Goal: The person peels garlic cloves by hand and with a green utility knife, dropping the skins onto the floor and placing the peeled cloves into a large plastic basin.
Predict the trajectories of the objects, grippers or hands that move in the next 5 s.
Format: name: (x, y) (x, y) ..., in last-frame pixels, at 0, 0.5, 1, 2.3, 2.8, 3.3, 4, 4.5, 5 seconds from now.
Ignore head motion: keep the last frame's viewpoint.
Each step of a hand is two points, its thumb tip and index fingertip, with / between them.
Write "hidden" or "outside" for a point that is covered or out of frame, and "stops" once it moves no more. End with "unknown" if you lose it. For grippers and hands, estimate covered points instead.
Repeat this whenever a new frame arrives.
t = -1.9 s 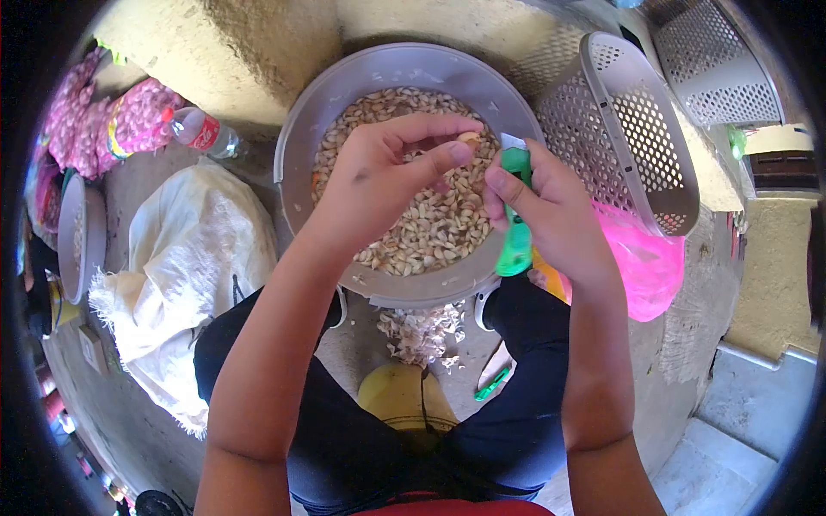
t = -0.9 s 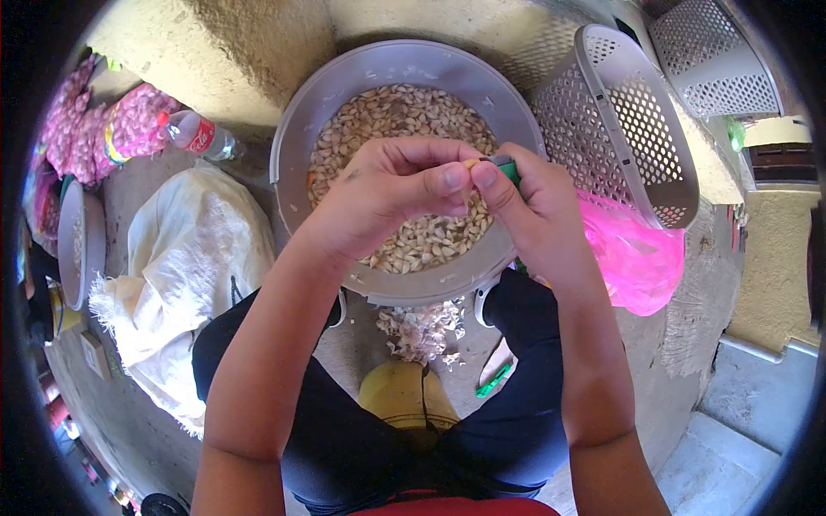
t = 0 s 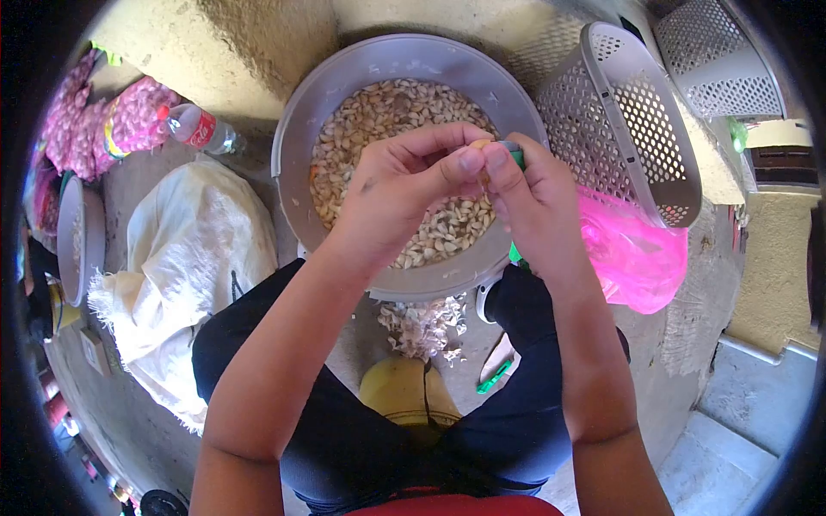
green utility knife: (516, 163) (511, 171) (527, 170) (516, 178) (516, 197) (523, 199) (528, 213) (517, 216) (507, 225)
garlic clove: (479, 147) (472, 140) (457, 126) (466, 148) (468, 155) (468, 152) (466, 155) (467, 162) (474, 173)
left hand: (474, 152)/(488, 140) (450, 139)/(473, 134) (439, 119)/(452, 107) (465, 156)/(460, 136) (468, 163)/(464, 141) (468, 158)/(462, 141) (457, 153)/(463, 145) (462, 162)/(460, 151) (466, 170)/(468, 159)
right hand: (482, 151)/(489, 172) (469, 172)/(488, 175) (491, 161)/(498, 174) (479, 167)/(489, 153) (482, 162)/(481, 159) (484, 163)/(487, 164) (494, 161)/(491, 162) (488, 159)/(484, 158) (495, 153)/(486, 162)

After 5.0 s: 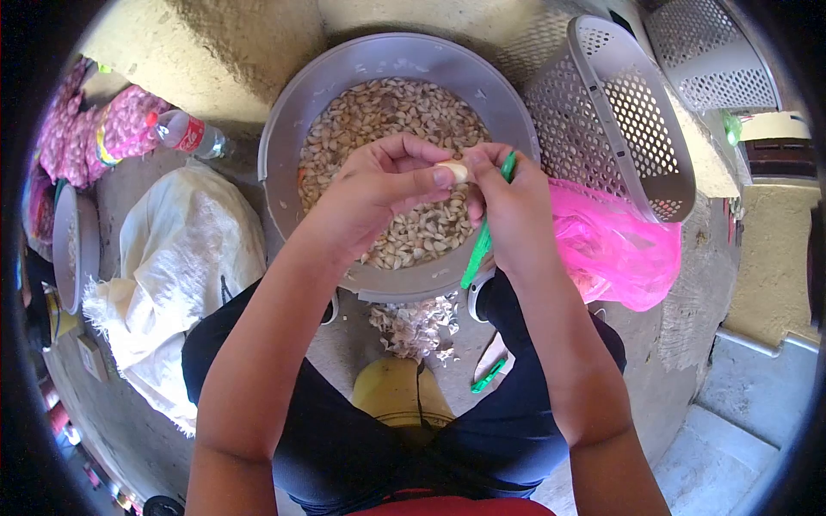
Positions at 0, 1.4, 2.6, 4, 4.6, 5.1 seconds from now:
green utility knife: (488, 224) (485, 208) (485, 216) (583, 206) (507, 225) (491, 225)
garlic clove: (452, 172) (458, 163) (448, 154) (583, 112) hidden hidden
left hand: (441, 170)/(445, 158) (445, 159)/(461, 157) (436, 149)/(446, 147) (431, 170)/(421, 145) (400, 160)/(391, 149) (366, 193)/(362, 192)
right hand: (473, 151)/(465, 161) (467, 152)/(464, 156) (478, 145)/(472, 147) (605, 124)/(589, 114) (471, 194)/(482, 191) (462, 203)/(474, 204)

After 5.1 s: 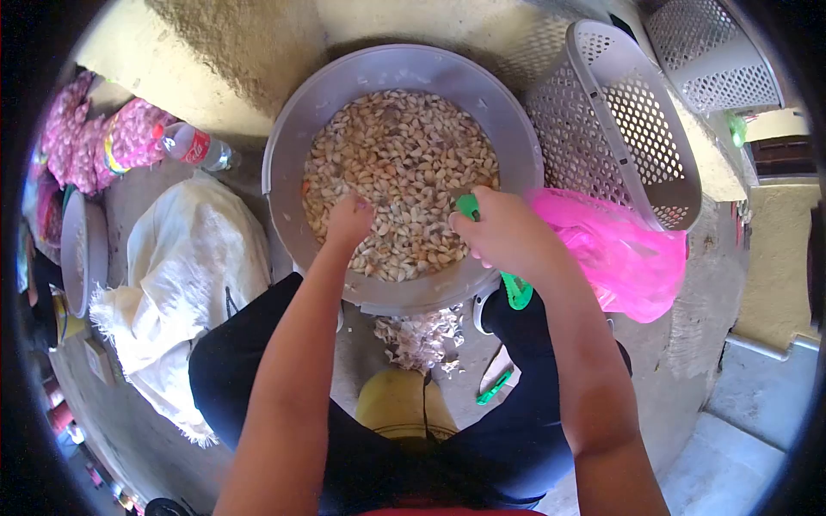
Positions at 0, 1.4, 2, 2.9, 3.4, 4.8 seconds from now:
green utility knife: (488, 239) (463, 199) (465, 205) (467, 207) (467, 206) (508, 191)
left hand: (367, 206)/(364, 205) (382, 184)/(380, 176) (392, 220)/(393, 214) (389, 223)/(384, 215) (387, 187)/(387, 186) (461, 146)/(448, 119)
right hand: (457, 217)/(471, 217) (455, 205)/(471, 202) (458, 211)/(475, 207) (461, 211)/(477, 208) (461, 211)/(478, 207) (479, 117)/(469, 116)

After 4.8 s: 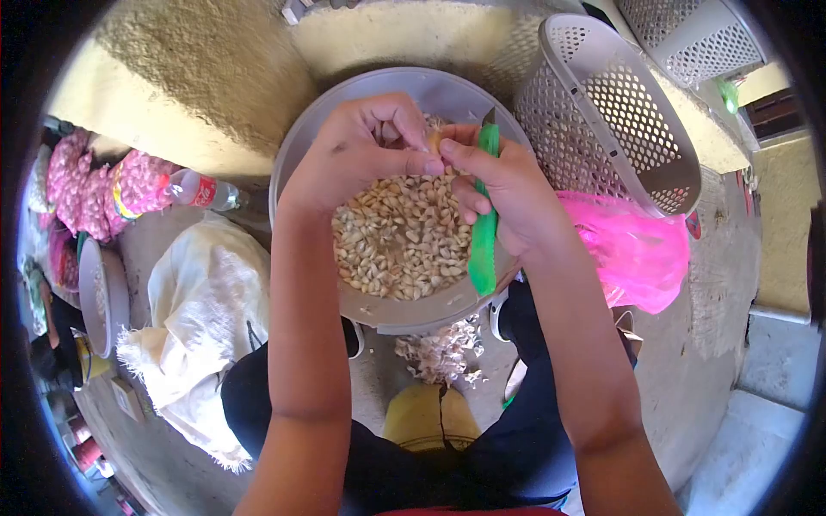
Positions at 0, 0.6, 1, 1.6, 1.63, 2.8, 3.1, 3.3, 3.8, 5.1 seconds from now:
green utility knife: (485, 209) (432, 253) (443, 286) (475, 230) (475, 233) (473, 263) (468, 255) (464, 233) (468, 231) (464, 241)
garlic clove: (435, 142) (381, 213) (420, 225) (426, 164) (424, 167) (393, 176) (397, 194) (415, 215) (429, 218) (431, 220)
left hand: (433, 175)/(416, 153) (380, 246)/(357, 235) (417, 249)/(393, 241) (409, 174)/(420, 189) (411, 174)/(422, 191) (380, 164)/(404, 174) (379, 172)/(408, 192) (397, 196)/(425, 212) (410, 199)/(440, 218) (413, 200)/(442, 221)
right hand: (445, 144)/(440, 142) (388, 194)/(391, 200) (434, 201)/(426, 212) (444, 167)/(453, 162) (443, 170)/(452, 165) (411, 216)/(427, 195) (418, 233)/(432, 217) (407, 259)/(437, 231) (402, 261)/(447, 232) (403, 250)/(452, 247)

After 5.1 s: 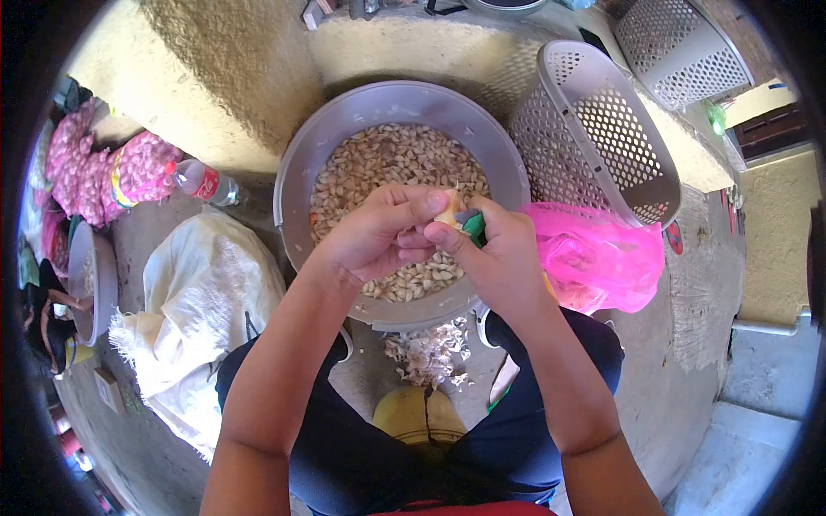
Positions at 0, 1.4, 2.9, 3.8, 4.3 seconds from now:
green utility knife: (474, 227) (464, 225) (482, 226) (495, 333) (460, 285)
garlic clove: (448, 209) (448, 193) (424, 170) (433, 166) (432, 175)
left hand: (437, 190)/(456, 211) (431, 175)/(443, 199) (411, 150)/(444, 177) (438, 176)/(443, 177) (434, 195)/(435, 182)
right hand: (426, 230)/(461, 234) (428, 227)/(459, 220) (441, 235)/(468, 236) (419, 371)/(433, 351) (451, 304)/(459, 281)

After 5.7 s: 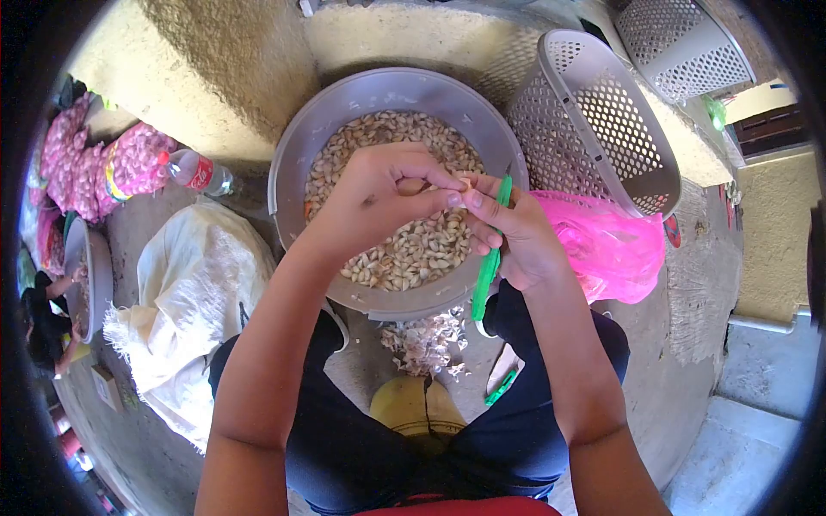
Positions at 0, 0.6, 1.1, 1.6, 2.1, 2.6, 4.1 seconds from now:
garlic clove: (463, 187) (461, 193) (461, 197) (463, 209) (468, 197) (458, 219) (451, 197)
unpeeled garlic clove: hidden (413, 183) (409, 181) (408, 181) (411, 187) (400, 206) (408, 182)
left hand: (453, 206)/(453, 191) (450, 191)/(443, 180) (450, 193)/(447, 183) (434, 195)/(428, 184) (440, 204)/(439, 192) (439, 235)/(437, 232) (434, 190)/(423, 190)
right hand: (472, 192)/(461, 183) (469, 189)/(457, 185) (473, 188)/(457, 187) (477, 198)/(454, 209) (479, 187)/(460, 198) (454, 224)/(454, 235) (457, 200)/(443, 187)

